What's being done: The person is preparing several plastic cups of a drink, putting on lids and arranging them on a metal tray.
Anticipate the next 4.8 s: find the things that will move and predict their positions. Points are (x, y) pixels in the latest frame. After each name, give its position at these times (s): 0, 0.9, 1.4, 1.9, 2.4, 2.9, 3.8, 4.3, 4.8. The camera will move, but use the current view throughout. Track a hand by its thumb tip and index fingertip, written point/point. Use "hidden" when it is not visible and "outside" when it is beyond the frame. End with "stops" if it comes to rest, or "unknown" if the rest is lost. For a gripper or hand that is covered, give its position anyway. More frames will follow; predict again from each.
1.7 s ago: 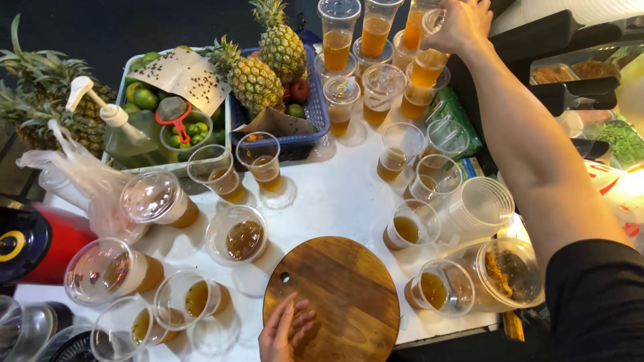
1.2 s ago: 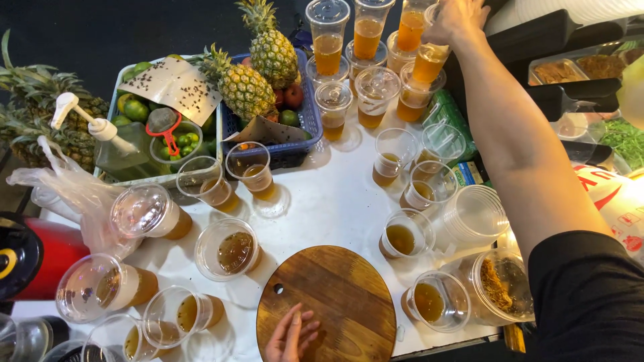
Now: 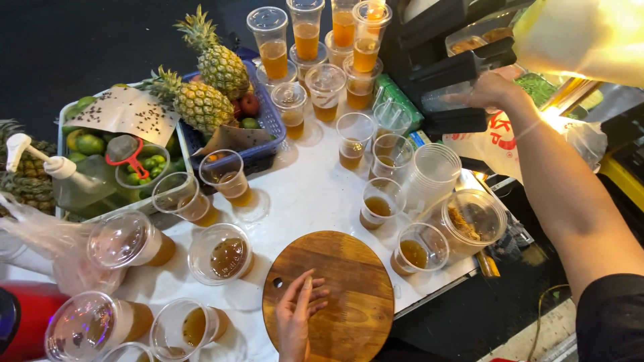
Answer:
tall plastic cup of orange drink: (227, 178) (227, 178) (227, 178) (227, 178) (227, 178) (217, 196) (294, 71) (266, 85) hidden
clear plastic lid: hidden (426, 133) (298, 162) (193, 185) (194, 191) (196, 181) (286, 41) hidden hidden
left hand: (306, 282)/(311, 270) (325, 268)/(322, 249) (309, 258)/(310, 251) (257, 317)/(267, 302) (254, 333)/(261, 318) (250, 336)/(258, 322) (269, 324)/(276, 311) (270, 335)/(273, 323) outside
right hand: (445, 99)/(456, 79) (441, 145)/(435, 140) (333, 295)/(284, 245) (200, 202)/(176, 166) (182, 214)/(174, 182) (190, 200)/(177, 184) (280, 63)/(286, 38) unknown

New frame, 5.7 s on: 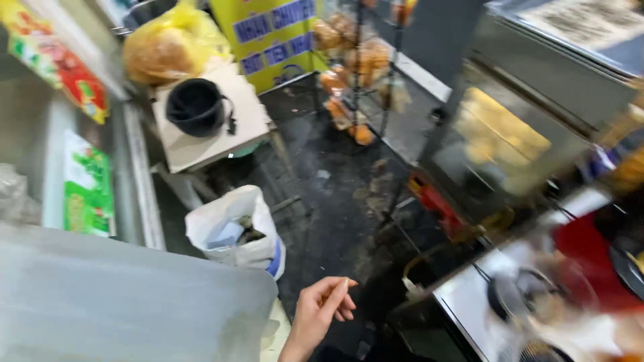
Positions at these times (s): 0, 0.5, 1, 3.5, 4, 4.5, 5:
metal tray with flypaper: (579, 25) (596, 7) outside hidden hidden hidden hidden
shiny metal serving tray: hidden (584, 70) (601, 84) hidden outside outside outside
left hand: (343, 285)/(354, 285) (382, 174)/(391, 181) (528, 28)/(506, 27) unknown

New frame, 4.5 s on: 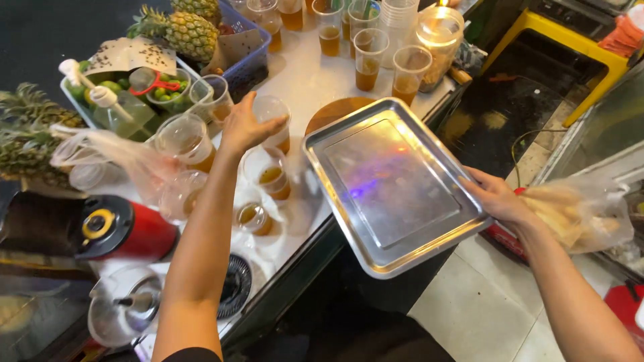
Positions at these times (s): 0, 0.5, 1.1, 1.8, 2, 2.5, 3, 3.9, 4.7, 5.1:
shiny metal serving tray: (394, 186) (369, 154) (352, 143) stops
wide lidded cup of tea: (272, 123) (268, 116) (283, 104) (277, 100) (273, 116) stops
wide lidded cup of tea: (187, 142) (187, 142) (187, 142) (187, 142) (187, 142) (171, 162) (178, 99) (320, 78) (322, 73) (322, 73)
wide lidded cup of tea: (187, 196) (187, 196) (187, 196) (187, 196) (187, 196) (187, 196) (187, 196) (166, 215) (145, 175) (263, 97)
left hand: (285, 121)/(250, 91) (284, 123)/(254, 89) (299, 111)/(270, 71) (312, 109)/(270, 81) (334, 148)/(302, 126) (227, 244)/(211, 242) (170, 237)/(153, 248) (155, 234)/(161, 234) (121, 207)/(121, 215) (235, 126)/(229, 127)
right hand: (462, 183)/(453, 169) (425, 131)/(414, 127) (406, 125)/(400, 118) (370, 110)/(370, 107) (262, 110)/(264, 117) (174, 143)/(189, 152) (193, 61)/(202, 75) (335, 67)/(331, 79) (352, 130)/(351, 133) (359, 114)/(354, 119)

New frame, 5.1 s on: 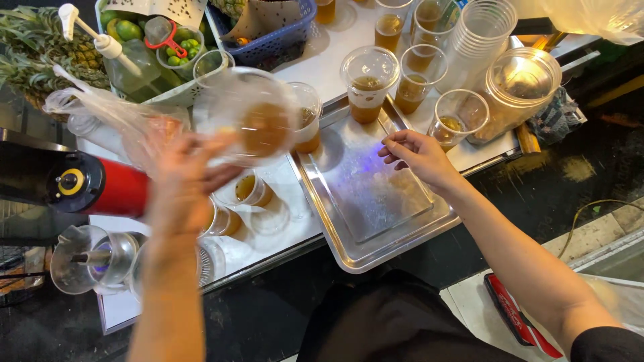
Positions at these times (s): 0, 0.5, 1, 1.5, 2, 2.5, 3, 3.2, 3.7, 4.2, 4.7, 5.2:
wide lidded cup of tea: (252, 119) (347, 129) (352, 136) (341, 124) stops
stack of clear plastic lids: hidden hidden hidden hidden hidden outside (419, 99) (401, 133) (416, 144) (393, 179) (380, 195) (377, 194)
left hand: (215, 140)/(213, 134) (330, 135)/(326, 144) (329, 139)/(328, 145) (301, 167)/(305, 169) (310, 168)/(314, 169) (339, 167)/(344, 171) (413, 115)/(372, 87) (414, 140)/(373, 97) (424, 156)/(396, 109) (402, 176)/(389, 149) (385, 193)/(373, 168) (382, 191)/(370, 167)
right hand: (391, 144)/(385, 145) (416, 152)/(406, 151) (446, 131)/(433, 128) outside outside outside (429, 109)/(427, 74) (429, 171)/(409, 111) (437, 176)/(417, 104) (436, 136)/(435, 89) (438, 127)/(431, 95) (430, 133)/(423, 96)

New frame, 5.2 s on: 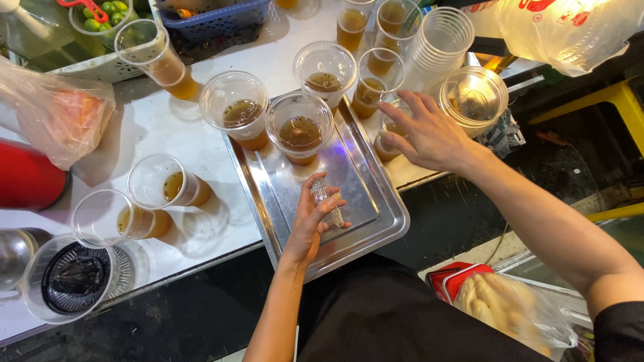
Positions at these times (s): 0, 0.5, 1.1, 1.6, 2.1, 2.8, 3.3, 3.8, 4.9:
stack of clear plastic lids: (327, 203) (302, 209) (237, 240) (242, 235) (274, 208) (242, 230) (217, 238) (213, 241) (194, 205)
small plastic cup of tea: (395, 134) (388, 137) (279, 195) (276, 202) (276, 202) (269, 196) (227, 159) (242, 147) (242, 147)
clear plastic lid: (404, 119) (397, 125) (282, 187) (283, 186) (283, 185) (270, 188) (224, 149) (237, 144) (237, 144)
left hand: (332, 202)/(323, 172) (303, 206)/(296, 179) (222, 246)/(212, 216) (228, 239)/(220, 211) (283, 214)/(263, 188) (233, 232)/(222, 205) (194, 245)/(199, 213) (204, 241)/(194, 207) (212, 198)/(166, 178)
right hand: (386, 143)/(382, 103) (385, 161)/(370, 106) (277, 225)/(252, 179) (276, 202)/(258, 171) (281, 204)/(255, 186) (270, 220)/(236, 180) (224, 181)/(195, 139) (235, 279)/(164, 224) (142, 180)/(126, 159)

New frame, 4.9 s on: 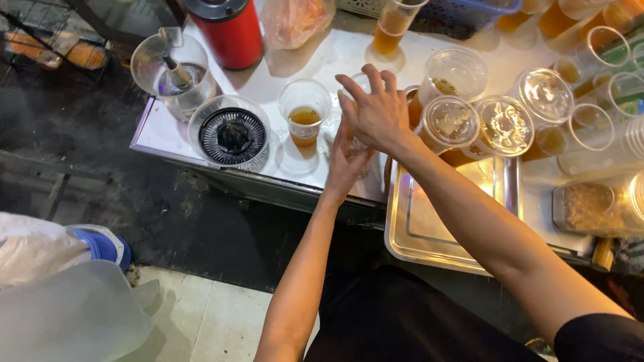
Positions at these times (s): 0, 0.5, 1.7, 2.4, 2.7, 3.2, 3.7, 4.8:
stack of clear plastic lids: (352, 146) (346, 177) (500, 206) (514, 199) (497, 206) (483, 213) (422, 208) (365, 205)
small plastic cup of tea: (446, 126) (446, 126) (543, 169) stops
small plastic cup of tea: (360, 98) (368, 107) (437, 137) stops
small plastic cup of tea: (574, 132) (574, 132) (574, 132) (574, 132) (574, 132) (560, 131) outside (461, 202)
clear plastic lid: (451, 121) (451, 121) (554, 163) (560, 161) stops
clear plastic lid: (364, 90) (361, 100) (445, 129) stops
clear plastic lid: hidden hidden hidden (641, 162) (581, 130) (571, 126) outside (473, 196)
left hand: (372, 150)/(346, 111) (351, 168)/(342, 153) (496, 189)/(501, 176) (506, 171)/(525, 176) (489, 182)/(506, 179) (474, 188)/(489, 185) (407, 186)/(430, 183) (346, 188)/(360, 180)
right hand: (341, 101)/(339, 77) (360, 126)/(361, 70) (538, 195)/(570, 142) (580, 195)/(635, 127) (556, 138)/(600, 106) (542, 143)/(574, 103) outside (450, 213)/(452, 173)

